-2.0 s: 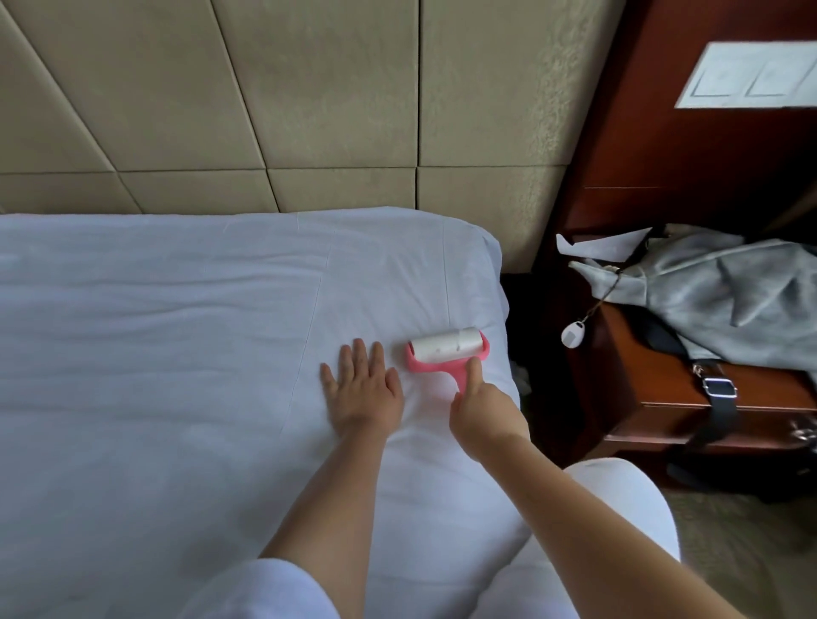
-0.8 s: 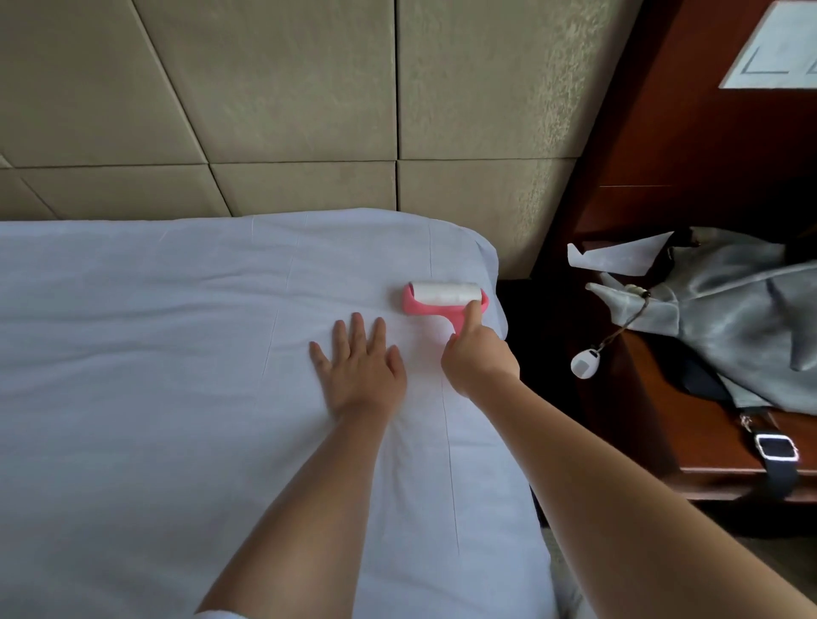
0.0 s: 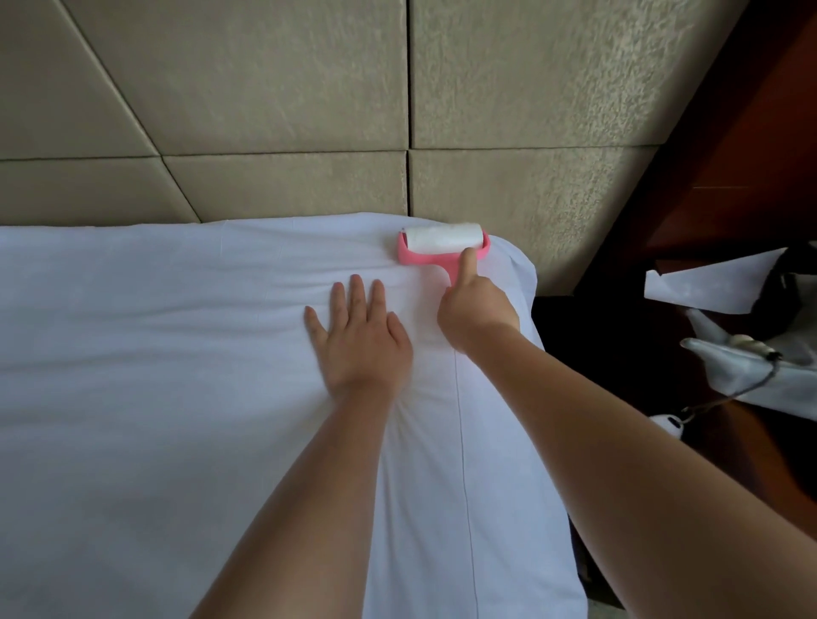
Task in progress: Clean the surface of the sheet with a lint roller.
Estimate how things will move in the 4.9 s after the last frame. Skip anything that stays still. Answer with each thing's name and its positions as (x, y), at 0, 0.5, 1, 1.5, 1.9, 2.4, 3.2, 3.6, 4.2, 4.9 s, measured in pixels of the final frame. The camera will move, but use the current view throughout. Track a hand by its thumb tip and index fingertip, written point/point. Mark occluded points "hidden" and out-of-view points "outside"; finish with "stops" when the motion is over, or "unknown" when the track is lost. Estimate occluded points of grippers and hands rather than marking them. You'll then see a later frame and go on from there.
pink lint roller with white roll: (443, 244) (480, 338) (543, 541) outside (535, 497) (497, 324) (490, 283) (543, 406) (546, 586) (437, 392)
left hand: (385, 313)/(370, 275) (396, 389)/(373, 343) (419, 553)/(392, 473) outside/(398, 521) (406, 511)/(388, 441) (409, 366)/(388, 321) (401, 318)/(381, 282) (405, 399)/(381, 353) (349, 502)/(358, 455) (330, 417)/(329, 388)
right hand: (462, 296)/(473, 241) (505, 406)/(516, 335) outside/(588, 543) outside (588, 593)/(600, 490) (530, 384)/(534, 314) (523, 367)/(525, 283) (585, 519)/(597, 396) outside/(600, 581) (494, 504)/(464, 413)

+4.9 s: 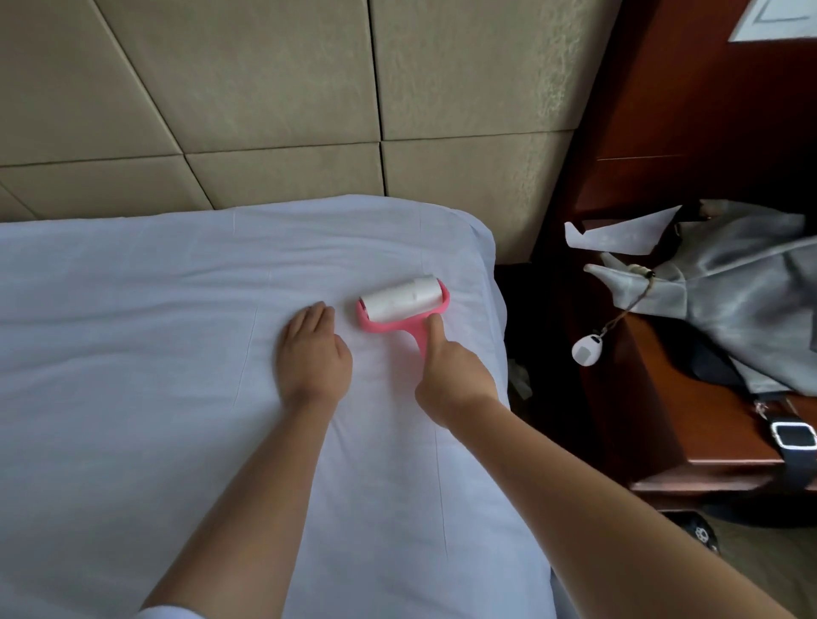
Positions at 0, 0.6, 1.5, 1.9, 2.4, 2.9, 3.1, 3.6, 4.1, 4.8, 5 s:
pink lint roller with white roll: (403, 304) (391, 277) (446, 346) (416, 274) (386, 221) (383, 210) (393, 224) (405, 241) (395, 220) (458, 313) (453, 330)
left hand: (329, 335)/(326, 322) (334, 317)/(324, 298) (345, 375)/(331, 337) (349, 317)/(334, 286) (348, 280)/(335, 256) (345, 266)/(328, 245) (341, 267)/(327, 244) (340, 275)/(327, 248) (334, 263)/(321, 238) (348, 347)/(340, 315) (325, 383)/(336, 358)
right hand: (446, 375)/(425, 320) (429, 337)/(411, 283) (468, 375)/(481, 326) (433, 296)/(444, 267) (402, 247)/(408, 214) (401, 235)/(406, 205) (413, 253)/(418, 215) (428, 273)/(431, 232) (414, 256)/(415, 223) (501, 376)/(496, 293) (500, 398)/(497, 309)

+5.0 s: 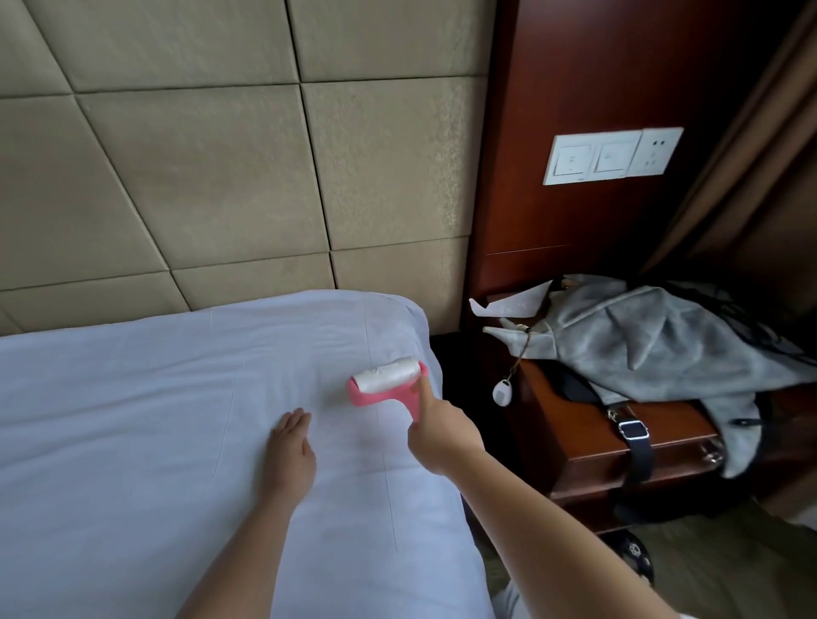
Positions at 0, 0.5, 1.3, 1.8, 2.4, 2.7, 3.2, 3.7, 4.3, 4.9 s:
pink lint roller with white roll: (388, 380) (360, 443) (336, 397) (262, 437) (272, 484) (296, 481) (156, 531) (85, 556) (68, 498) outside
left hand: (295, 442)/(303, 421) (272, 462)/(282, 434) (291, 427)/(296, 418) (247, 500)/(250, 487) (279, 530)/(270, 523) (295, 528)/(295, 524) (153, 595)/(162, 576) outside/(87, 591) (117, 559)/outside (76, 541)/outside
right hand: (425, 424)/(417, 363) (409, 478)/(388, 411) (382, 412)/(356, 382) (310, 428)/(316, 423) (320, 481)/(326, 476) (322, 471)/(335, 471) (197, 515)/(225, 508) (135, 543)/(171, 534) (98, 491)/(135, 488) outside

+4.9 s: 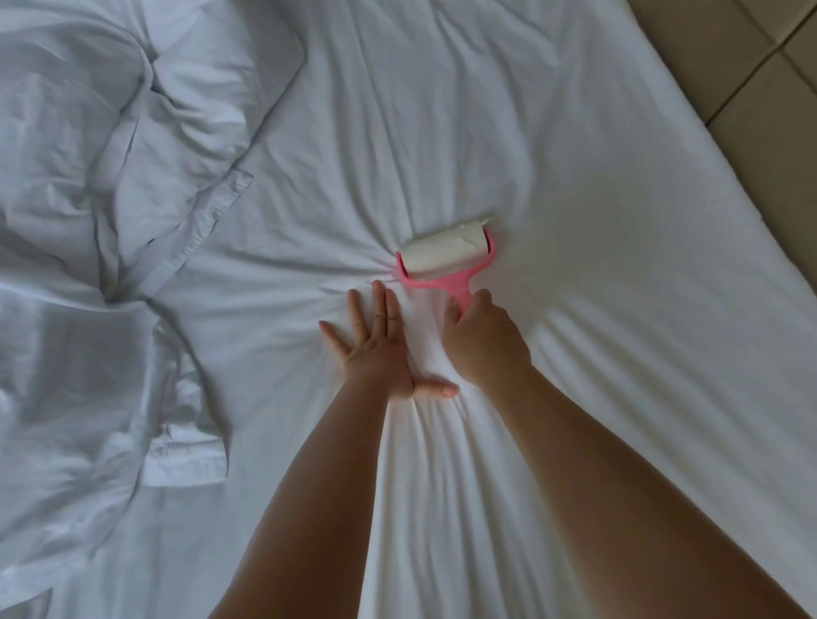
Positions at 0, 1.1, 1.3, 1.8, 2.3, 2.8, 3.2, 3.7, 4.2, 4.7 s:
pink lint roller with white roll: (446, 255) (523, 485) (525, 495) (485, 375) (460, 308) (500, 418) outside outside (284, 522) outside
left hand: (456, 388)/(384, 290) (442, 612)/(398, 460) (451, 606)/(397, 463) (463, 513)/(392, 386) (458, 450)/(385, 340) (446, 555)/(399, 413) outside/(324, 589) outside outside/(213, 612) outside
right hand: (454, 288)/(471, 297) (540, 540)/(549, 540) (542, 549)/(551, 548) (497, 411)/(511, 419) (475, 344)/(489, 353) (524, 471)/(536, 476) outside outside (293, 573)/(337, 554) outside

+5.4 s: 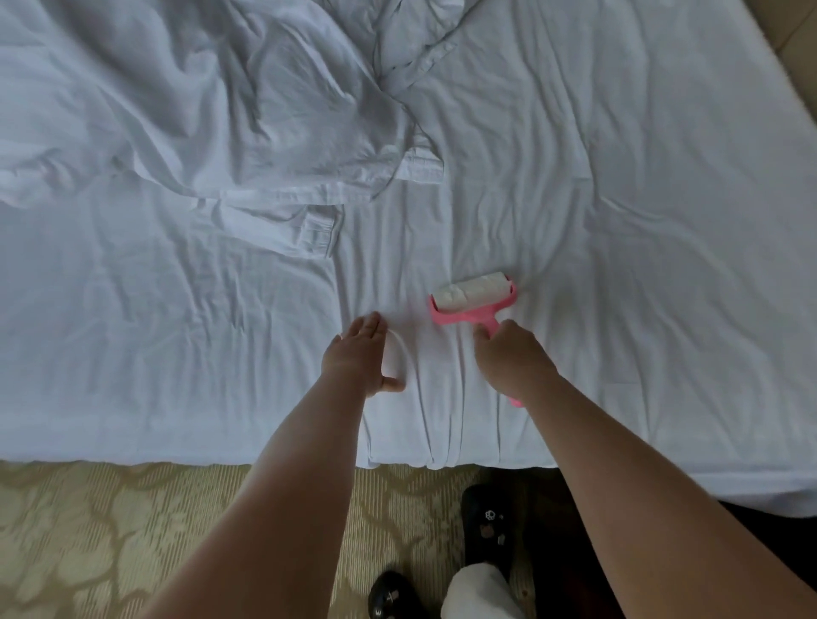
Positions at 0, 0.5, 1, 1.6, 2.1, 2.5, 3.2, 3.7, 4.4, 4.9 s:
pink lint roller with white roll: (472, 297) (446, 251) (442, 243) (477, 334) (476, 329) (463, 349) (323, 321) (261, 288) (201, 304) (105, 296)
left hand: (403, 383)/(379, 310) (408, 379)/(374, 297) (406, 374)/(374, 286) (414, 383)/(391, 324) (408, 410)/(407, 342) (359, 400)/(356, 351) (296, 420)/(246, 351) (286, 389)/(207, 350) (219, 389)/(134, 348) (133, 389)/(48, 344)
right hand: (480, 316)/(490, 338) (455, 269)/(471, 284) (451, 265)/(469, 278) (487, 366)/(497, 384) (488, 353)/(496, 374) (482, 375)/(499, 406) (340, 328)/(365, 336) (280, 300)/(308, 299) (223, 304)/(253, 302) (130, 296)/(164, 293)

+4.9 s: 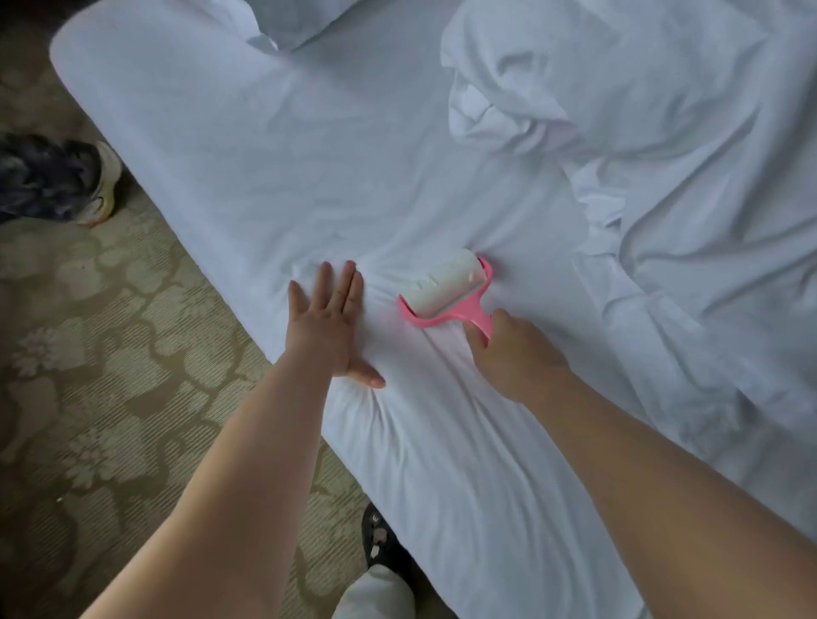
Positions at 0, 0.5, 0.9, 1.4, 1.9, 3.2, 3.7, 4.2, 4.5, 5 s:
pink lint roller with white roll: (444, 288) (388, 217) (406, 235) (444, 342) (407, 389) (260, 249) (352, 347) (420, 410) (390, 376) (299, 275)
left hand: (385, 385)/(355, 272) (368, 330)/(342, 229) (370, 325)/(329, 234) (319, 380)/(330, 331) (263, 401)/(299, 349) (189, 312)/(204, 246) (268, 421)/(287, 347) (306, 447)/(321, 381) (298, 417)/(302, 356) (251, 327)/(228, 266)
right hand: (470, 316)/(491, 328) (411, 242)/(431, 259) (430, 263)/(450, 282) (469, 371)/(495, 376) (429, 407)/(455, 407) (277, 266)/(308, 277) (378, 371)/(406, 374) (446, 432)/(471, 433) (412, 393)/(438, 395) (317, 293)/(347, 300)

